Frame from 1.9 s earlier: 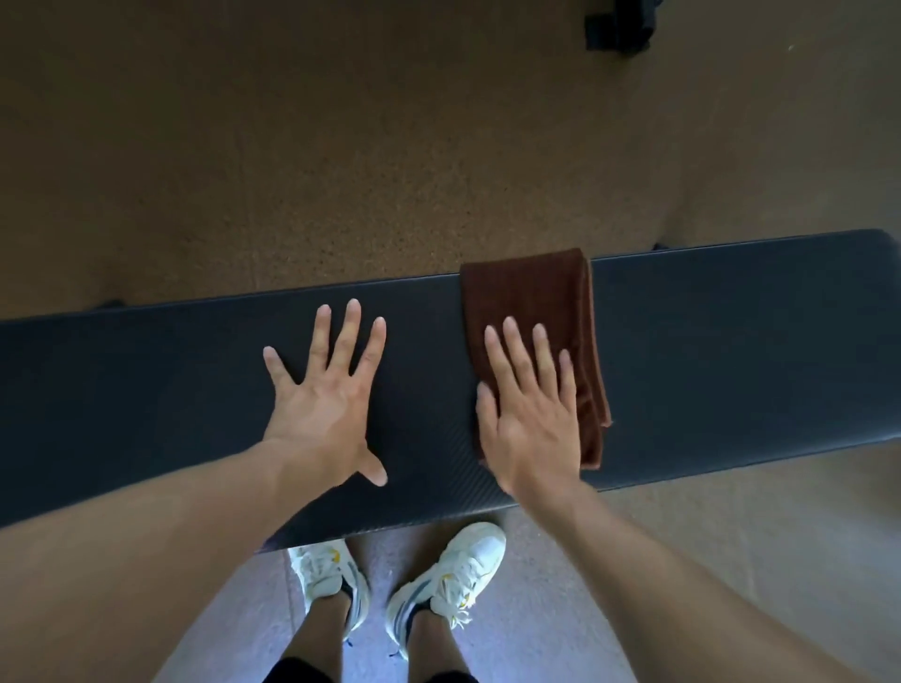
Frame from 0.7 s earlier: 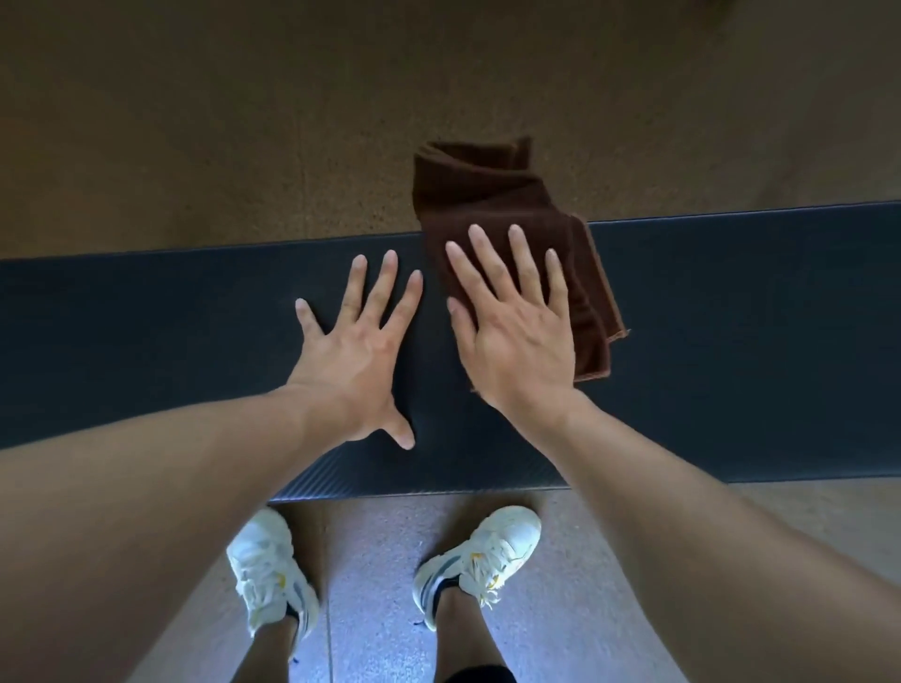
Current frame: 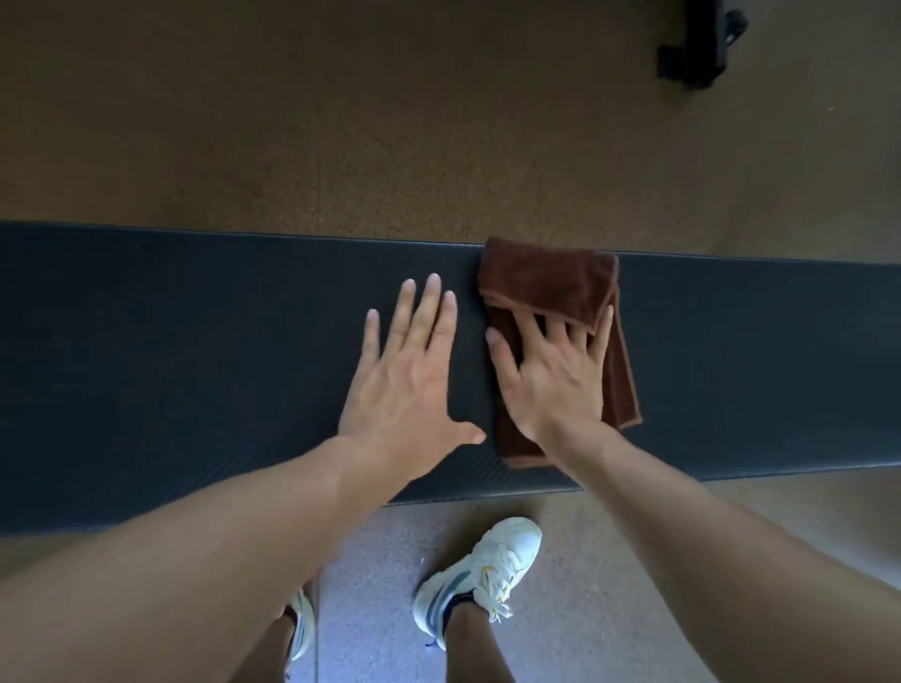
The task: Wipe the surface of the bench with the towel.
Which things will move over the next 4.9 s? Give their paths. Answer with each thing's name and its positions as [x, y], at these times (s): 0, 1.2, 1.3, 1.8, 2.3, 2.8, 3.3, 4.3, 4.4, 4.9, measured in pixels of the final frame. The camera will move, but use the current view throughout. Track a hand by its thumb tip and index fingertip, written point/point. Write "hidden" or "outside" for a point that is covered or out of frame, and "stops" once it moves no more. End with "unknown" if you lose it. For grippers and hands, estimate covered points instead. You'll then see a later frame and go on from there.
brown towel: [556, 331] [443, 427] [430, 346] [422, 462] [379, 427] [278, 287] [197, 333] outside outside outside
left hand: [484, 427]/[442, 285] [303, 455]/[303, 289] [307, 455]/[304, 289] [316, 453]/[309, 287] [306, 462]/[272, 303] [92, 523]/[75, 366] outside outside outside outside
right hand: [495, 329]/[506, 295] [400, 428]/[427, 398] [381, 330]/[398, 314] [366, 496]/[389, 427] [338, 447]/[344, 407] [209, 275]/[225, 229] [106, 326]/[177, 301] outside outside outside

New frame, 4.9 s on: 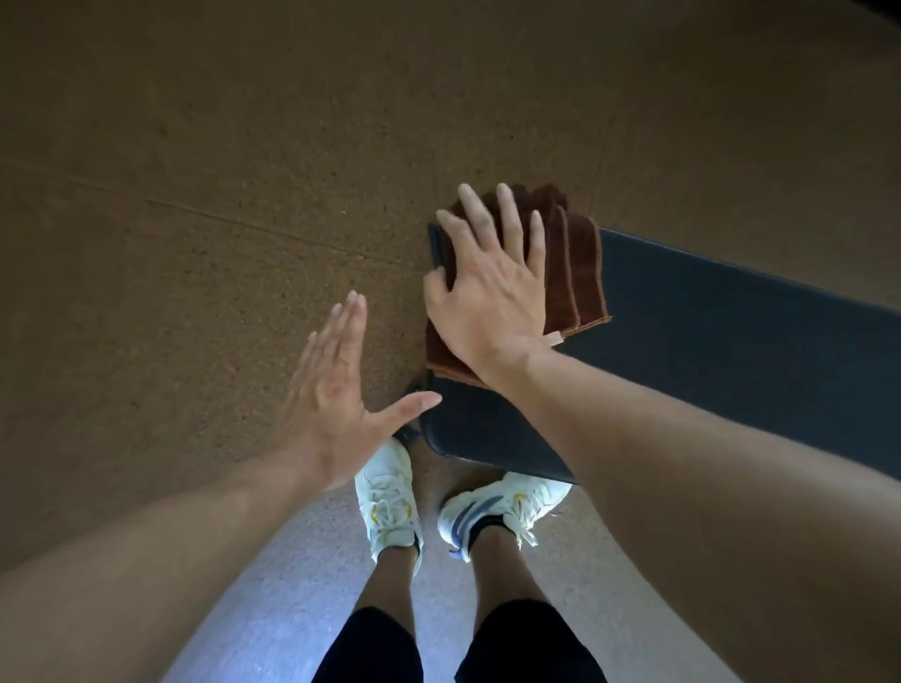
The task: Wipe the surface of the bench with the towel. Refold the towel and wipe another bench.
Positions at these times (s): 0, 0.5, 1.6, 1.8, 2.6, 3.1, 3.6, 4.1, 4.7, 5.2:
brown towel: [532, 275] [472, 388] hidden hidden hidden hidden hidden hidden hidden hidden
left hand: [437, 393]/[354, 287] [454, 529]/[395, 406] unknown
right hand: [439, 269]/[446, 214] [486, 483]/[426, 462] unknown

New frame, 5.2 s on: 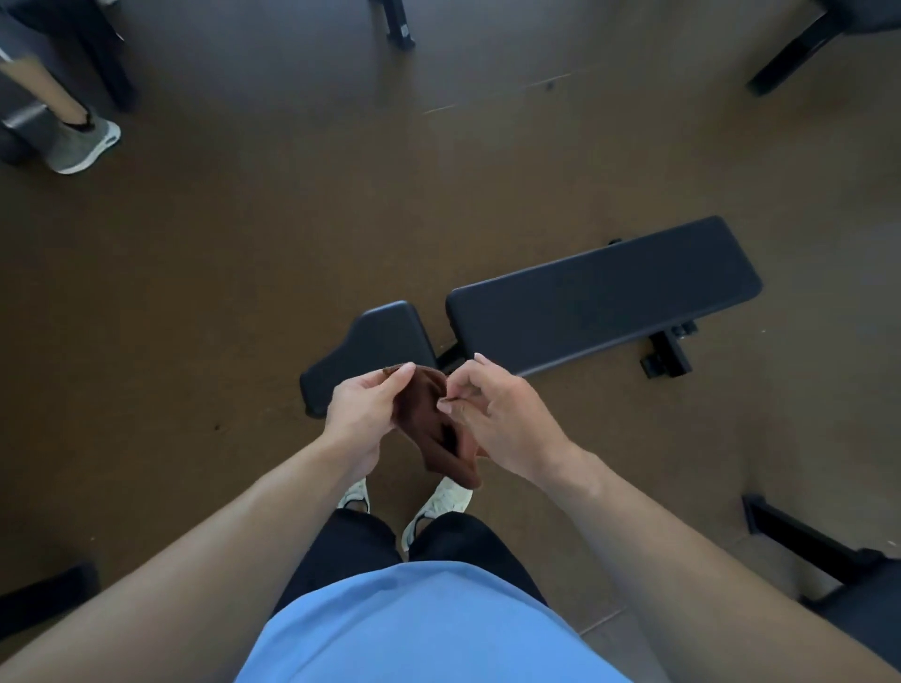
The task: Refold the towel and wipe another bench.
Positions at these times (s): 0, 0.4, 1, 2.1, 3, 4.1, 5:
brown towel: [432, 423] [445, 411] [440, 396] [413, 332] [418, 337] [456, 377] [474, 361]
left hand: [411, 368]/[424, 375] [440, 365]/[462, 364] [434, 355]/[452, 358] [341, 287]/[358, 298] [343, 275]/[360, 287] [359, 337]/[376, 356] [470, 377]/[481, 364]
right hand: [444, 403]/[451, 403] [444, 373]/[445, 366] [432, 365]/[445, 347] [497, 377]/[484, 377] [525, 376]/[518, 382] [564, 366]/[556, 365] [476, 384]/[473, 372]

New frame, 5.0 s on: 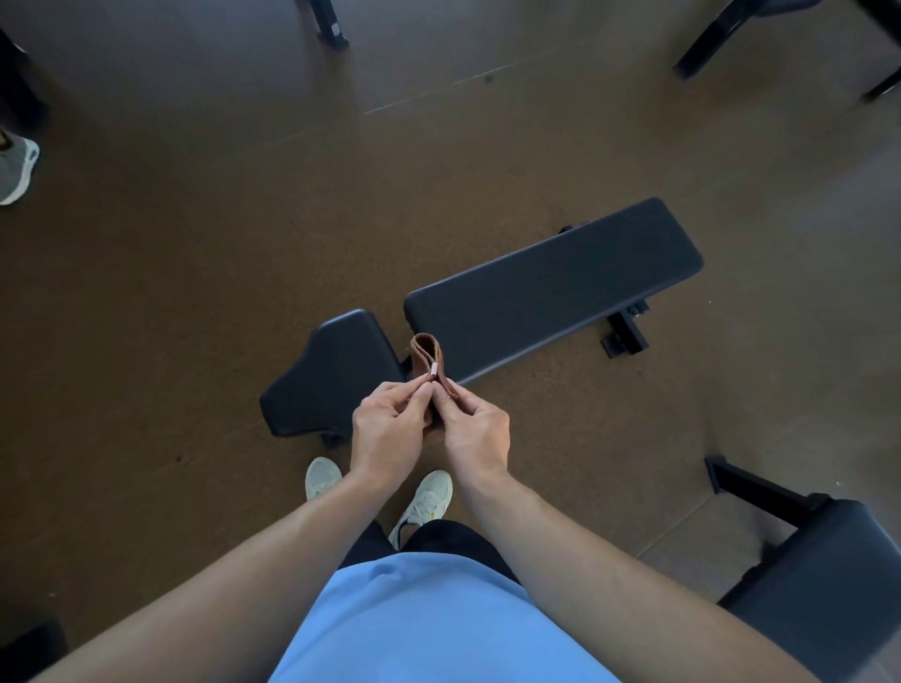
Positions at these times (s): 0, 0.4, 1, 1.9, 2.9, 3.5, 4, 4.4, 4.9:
brown towel: [429, 369] [425, 380] [396, 378] [336, 398] [294, 389] [286, 396] [335, 348] [343, 359] [370, 400]
left hand: [427, 385]/[437, 371] [396, 386]/[431, 385] [376, 366]/[356, 367] [335, 438]/[323, 438] [246, 421]/[240, 413] [238, 412]/[237, 405] [320, 406]/[283, 365] [322, 422]/[280, 362] [322, 422]/[279, 360]
right hand: [434, 391]/[430, 380] [441, 392]/[432, 381] [427, 330]/[412, 334] [374, 408]/[361, 403] [267, 383]/[269, 355] [260, 414]/[266, 387] [326, 355]/[333, 332] [329, 365]/[343, 337] [352, 416]/[366, 386]

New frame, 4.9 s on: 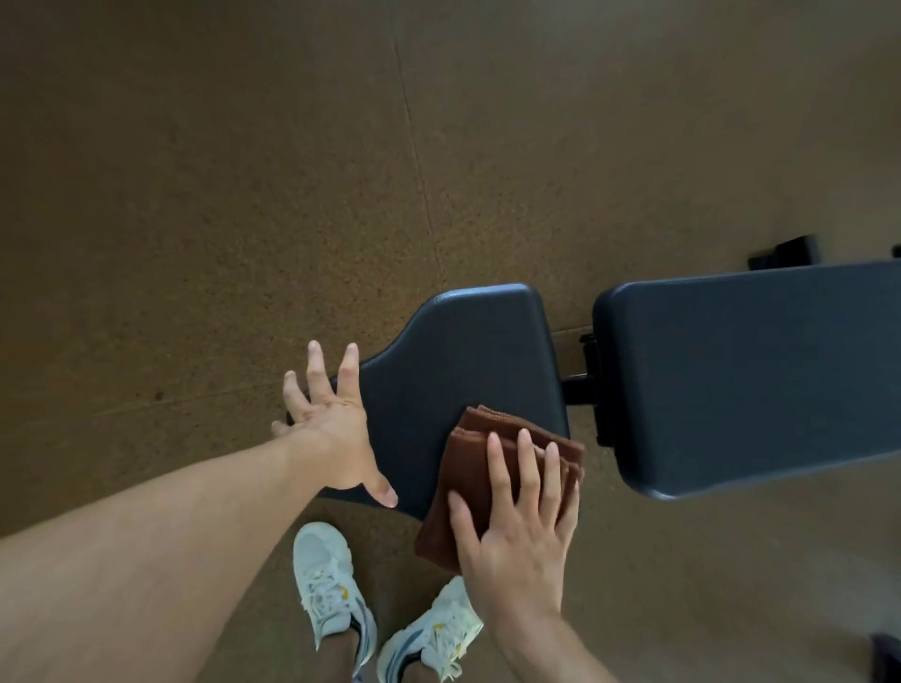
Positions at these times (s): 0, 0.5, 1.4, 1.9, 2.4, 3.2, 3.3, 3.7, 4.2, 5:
brown towel: [496, 479] [475, 440] [314, 432] [497, 472] [533, 490] [511, 461] [514, 465] [438, 332] [353, 469] [614, 674]
left hand: [396, 500]/[343, 338] [396, 501]/[348, 341] [285, 593]/[193, 508] [439, 518]/[408, 359] [444, 531]/[413, 358] [446, 528]/[417, 359] [445, 526]/[416, 359] [448, 519]/[371, 375] [341, 619]/[257, 574] [593, 605]/[565, 575]
right hand: [456, 502]/[493, 443] [438, 470]/[463, 402] [283, 489]/[269, 445] [480, 478]/[527, 429] [532, 495]/[584, 457] [490, 494]/[487, 435] [496, 498]/[491, 438] [411, 320]/[411, 292] [371, 526]/[304, 508] [664, 631]/[618, 603]

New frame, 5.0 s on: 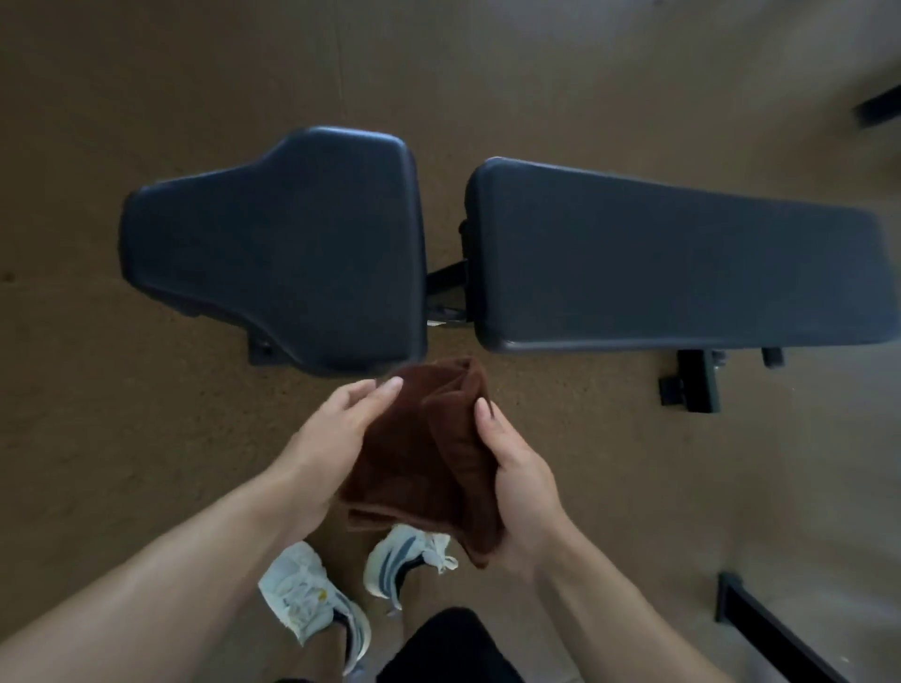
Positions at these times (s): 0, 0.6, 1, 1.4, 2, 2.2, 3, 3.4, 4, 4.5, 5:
brown towel: [422, 451] [598, 388] [555, 259] [522, 226] [512, 272] [495, 202] [546, 219] [572, 273] [590, 241] [597, 259] [556, 231]
left hand: [404, 373]/[396, 380] [509, 379]/[514, 398] [512, 322]/[495, 297] [460, 328]/[431, 219] [428, 333]/[424, 222] [434, 340]/[425, 225] [483, 310]/[430, 227] [533, 177]/[464, 184] [524, 176]/[450, 189] [519, 179]/[447, 190] [507, 135]/[453, 192]
right hand: [469, 403]/[437, 395] [717, 356]/[705, 342] [540, 251]/[549, 216] [489, 199]/[494, 157] [474, 251]/[467, 215] [466, 190]/[457, 164] [522, 188]/[540, 156] [554, 267]/[576, 239] [575, 210]/[585, 179] [572, 227]/[574, 217] [544, 144]/[537, 169]

